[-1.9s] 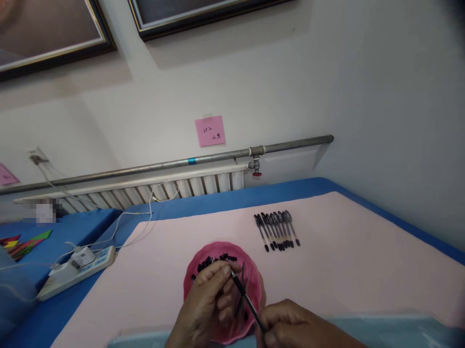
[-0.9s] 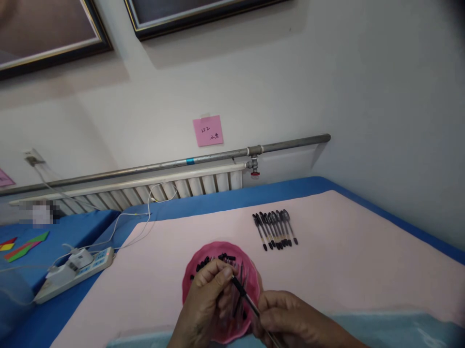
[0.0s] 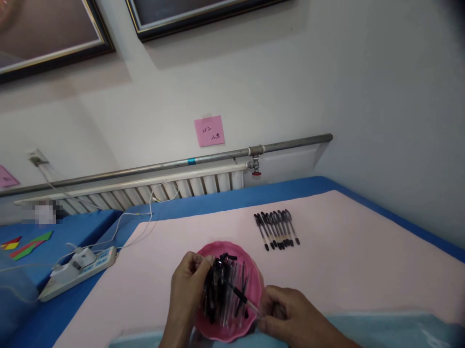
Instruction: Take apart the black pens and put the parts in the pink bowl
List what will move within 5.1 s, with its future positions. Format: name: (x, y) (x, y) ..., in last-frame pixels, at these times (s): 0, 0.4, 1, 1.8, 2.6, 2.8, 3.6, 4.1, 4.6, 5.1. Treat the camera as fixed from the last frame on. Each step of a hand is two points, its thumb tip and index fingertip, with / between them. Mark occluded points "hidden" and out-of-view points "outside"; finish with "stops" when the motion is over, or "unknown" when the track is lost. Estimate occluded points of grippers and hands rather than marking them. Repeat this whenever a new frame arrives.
black pen: (256, 309) (274, 305) (257, 317) (270, 291) (255, 317) (254, 316) (261, 297) (265, 285) (267, 282) (267, 282)
thin black ink refill: hidden (195, 262) (235, 319) (240, 329) (242, 308) hidden hidden hidden hidden hidden
left hand: (213, 253)/(204, 270) (185, 245)/(182, 257) (246, 280)/(246, 285) (247, 287)/(241, 293) (236, 265)/(234, 276) (212, 260)/(212, 271) (220, 281)/(224, 292) (261, 297)/(255, 314) (265, 295)/(260, 311) (263, 288)/(263, 315)
right hand: (261, 326)/(266, 322) (272, 307)/(277, 309) (259, 318)/(262, 327) (268, 277)/(276, 284) (263, 346)/(256, 340) (253, 319)/(252, 317) (258, 289)/(261, 295) (265, 273)/(270, 283) (266, 271)/(271, 282) (268, 271)/(271, 280)

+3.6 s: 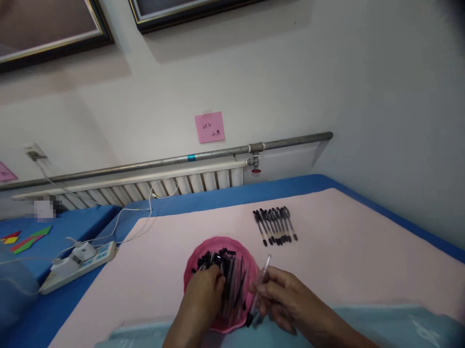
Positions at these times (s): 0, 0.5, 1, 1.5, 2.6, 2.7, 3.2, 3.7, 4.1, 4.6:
black pen: (259, 290) (263, 278) (265, 276) (265, 276) (260, 279) (263, 278) hidden hidden hidden hidden
black pen: (291, 223) (291, 223) (291, 223) (291, 223) (291, 223) (291, 223) (291, 223) (298, 225) (252, 287) (256, 288)
left hand: (219, 275)/(223, 286) (259, 290)/(252, 306) (263, 288)/(258, 303) (261, 281)/(261, 307) (212, 259)/(209, 272) (209, 258)/(208, 270) (200, 257)/(199, 267) (201, 254)/(202, 257) (229, 254)/(229, 267) (202, 249)/(190, 269)
right hand: (256, 282)/(259, 287) (263, 267)/(268, 276) (265, 265)/(269, 275) (266, 264)/(269, 273) (254, 268)/(262, 280) (259, 260)/(268, 276) (278, 248)/(284, 256) (302, 233)/(298, 231) (275, 297)/(264, 291) (265, 308)/(266, 310)

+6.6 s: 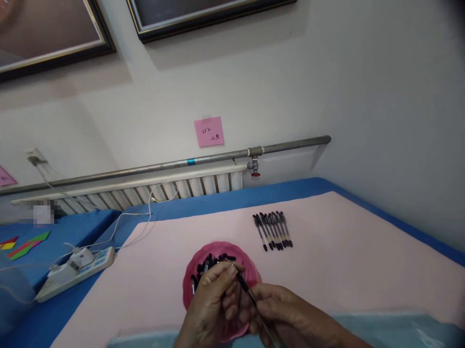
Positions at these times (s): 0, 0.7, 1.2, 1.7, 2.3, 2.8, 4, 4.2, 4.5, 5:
black pen: (254, 304) (265, 314) (256, 310) (264, 288) (267, 275) (269, 276) (270, 276) (269, 277) (269, 280) (251, 311)
left hand: (235, 265)/(240, 268) (216, 256)/(209, 268) (245, 275)/(239, 286) (231, 277)/(226, 279) (264, 298)/(260, 312) (270, 298)/(258, 311) (261, 282)/(263, 307) (270, 296)/(261, 314) (231, 274)/(226, 288) (233, 264)/(237, 275)
right hand: (256, 304)/(249, 315) (262, 317)/(262, 314) (257, 315)/(261, 317) (257, 277)/(263, 288) (263, 267)/(268, 279) (264, 266)/(265, 275) (268, 265)/(268, 271) (267, 266)/(267, 272) (263, 271)/(267, 279) (258, 338)/(260, 342)

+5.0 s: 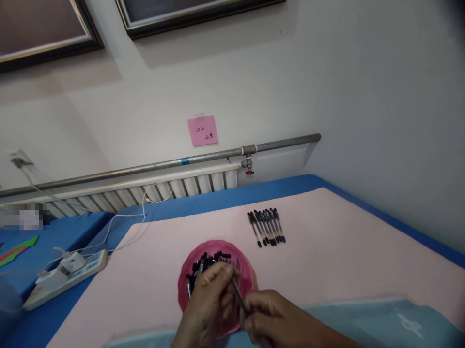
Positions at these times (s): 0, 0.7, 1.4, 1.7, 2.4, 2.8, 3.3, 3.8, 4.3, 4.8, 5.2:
black pen: (243, 305) (239, 324) hidden hidden hidden hidden hidden hidden hidden hidden hidden
black pen: (280, 225) (280, 225) (280, 225) (280, 225) (275, 228) (237, 304) (251, 303) (258, 288) (254, 296) (245, 304) (245, 304)
left hand: (227, 261)/(231, 271) (178, 243)/(182, 252) (210, 258)/(211, 255) (218, 276)/(218, 275) (215, 259)/(218, 261) (224, 259)/(222, 273) (203, 268)/(203, 277) (209, 286)/(214, 288) (215, 263)/(217, 273) (228, 261)/(233, 268) (222, 258)/(230, 264)
right hand: (252, 331)/(253, 335) (247, 338)/(245, 334) (273, 248)/(270, 249) (287, 233)/(282, 229) (286, 238)/(278, 236) (250, 324)/(247, 323) (270, 323)/(264, 318) (269, 303)/(265, 299) (266, 310)/(260, 306) (263, 324)/(255, 319) (247, 300)/(248, 319)

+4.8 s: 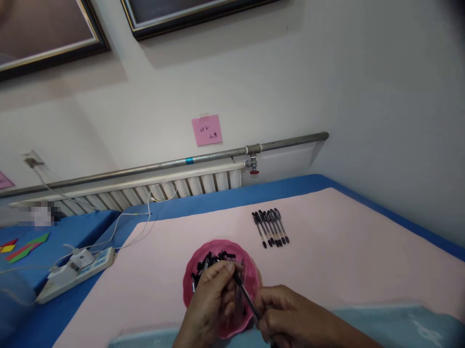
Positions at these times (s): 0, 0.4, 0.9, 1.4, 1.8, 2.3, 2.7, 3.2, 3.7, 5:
black pen: (252, 305) (252, 305) (255, 302) (254, 304) (257, 305) (257, 303) (259, 305) (259, 302) (260, 313) (264, 278)
left hand: (233, 261)/(238, 269) (227, 258)/(235, 264) (230, 259)/(237, 261) (230, 259)/(236, 262) (226, 256)/(226, 269) (233, 265)/(233, 269) (223, 256)/(220, 267) (232, 264)/(235, 266) (181, 243)/(184, 252) (267, 286)/(260, 308)
right hand: (270, 327)/(261, 321) (253, 302)/(254, 320) (252, 300)/(252, 313) (254, 310)/(254, 318) (255, 320)/(261, 310) (256, 313)/(262, 310) (259, 321)/(264, 315) (261, 310)/(266, 317) (271, 329)/(274, 337) (261, 269)/(266, 275)

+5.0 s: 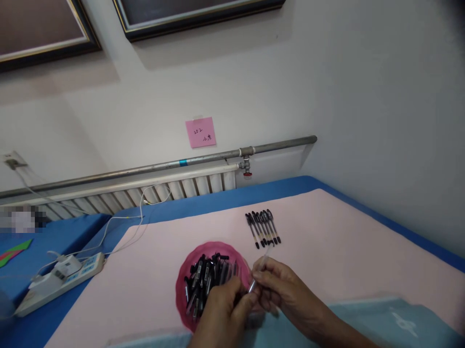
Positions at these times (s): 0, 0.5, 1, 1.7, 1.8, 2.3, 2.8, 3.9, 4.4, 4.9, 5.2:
pink bowl: (215, 290) (215, 290) (215, 290) (215, 290) (215, 290) (232, 280) stops
black pen: (275, 226) (275, 226) (275, 226) (275, 226) (275, 226) (278, 221) (231, 285) (235, 294) (236, 296) stops
left hand: (258, 286)/(251, 308) (254, 283)/(253, 309) (224, 273)/(218, 297) (184, 271)/(185, 274) (185, 271)/(187, 276) (192, 261)/(193, 258) (220, 255)/(219, 270) (219, 259)/(224, 268) (216, 258)/(221, 264) (219, 261)/(225, 267) (219, 261)/(224, 268)
right hand: (252, 269)/(257, 275) (254, 269)/(257, 273) (244, 272)/(249, 276) (285, 240)/(285, 245) (288, 233)/(286, 236) (282, 225)/(277, 224) (249, 306)/(242, 309) (247, 324)/(251, 315) unknown

